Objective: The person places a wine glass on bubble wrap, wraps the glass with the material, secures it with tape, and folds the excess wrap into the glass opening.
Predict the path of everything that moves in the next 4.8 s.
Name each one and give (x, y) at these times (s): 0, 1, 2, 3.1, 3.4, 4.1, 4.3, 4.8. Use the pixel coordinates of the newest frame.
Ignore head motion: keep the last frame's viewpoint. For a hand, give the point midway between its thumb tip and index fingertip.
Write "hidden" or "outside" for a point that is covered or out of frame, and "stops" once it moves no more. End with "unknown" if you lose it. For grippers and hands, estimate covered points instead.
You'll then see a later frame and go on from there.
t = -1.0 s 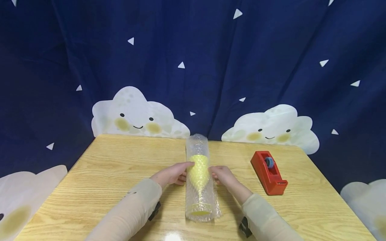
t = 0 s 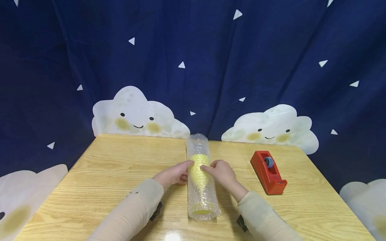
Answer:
yellow wine glass: (200, 175) (202, 175) (205, 176) stops
bubble wrap sheet: (201, 180) (203, 179) (206, 179) (210, 179) (209, 178) stops
left hand: (195, 166) (199, 167) (205, 167) (202, 170) (202, 167) (204, 168) (201, 168) (200, 165)
right hand: (209, 170) (213, 168) (214, 166) (217, 169) stops

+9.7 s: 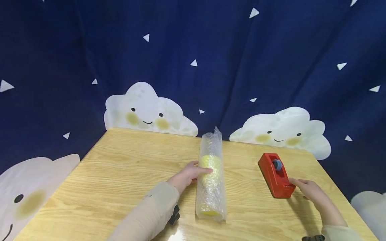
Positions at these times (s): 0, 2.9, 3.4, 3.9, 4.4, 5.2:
right hand: (293, 179) (288, 188) (288, 188) (287, 189) (289, 189) (291, 189)

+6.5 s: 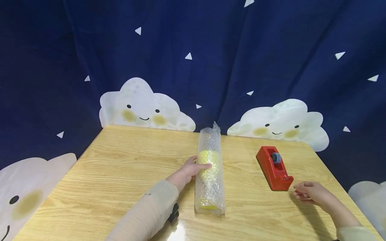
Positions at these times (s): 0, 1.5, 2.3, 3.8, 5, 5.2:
piece of clear tape: (293, 189) (215, 154) (211, 156) (212, 158) hidden hidden
right hand: (297, 189) (218, 154) (213, 156) (217, 158) (222, 165) (221, 164)

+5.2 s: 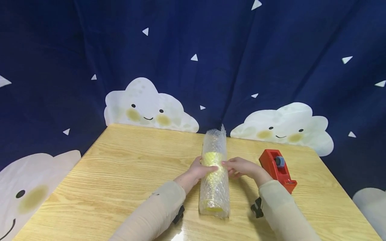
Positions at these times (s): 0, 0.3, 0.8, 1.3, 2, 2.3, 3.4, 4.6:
yellow wine glass: (213, 173) (213, 173) (212, 173) (216, 165) (216, 155) (216, 156) (216, 160) (215, 161)
bubble wrap sheet: (215, 174) (215, 174) (213, 174) (217, 162) (221, 148) (221, 148) (221, 151) (217, 156)
left hand: (211, 161) (212, 162) (209, 162) (212, 153) (212, 149) (212, 151) (213, 141) (213, 138)
right hand: (224, 166) (224, 165) (221, 167) (224, 157) (224, 152) (224, 154) (225, 157) (228, 149)

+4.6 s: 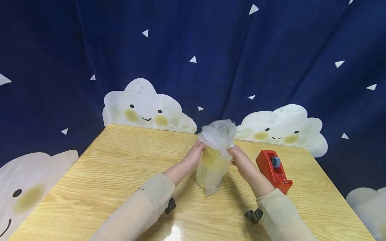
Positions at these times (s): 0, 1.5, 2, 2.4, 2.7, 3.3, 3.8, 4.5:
bubble wrap sheet: (215, 156) (216, 160) (216, 161) (215, 162) (215, 162) (214, 164) stops
left hand: (211, 139) (213, 145) (218, 143) (216, 148) (214, 150) (215, 146) (217, 141) (217, 150)

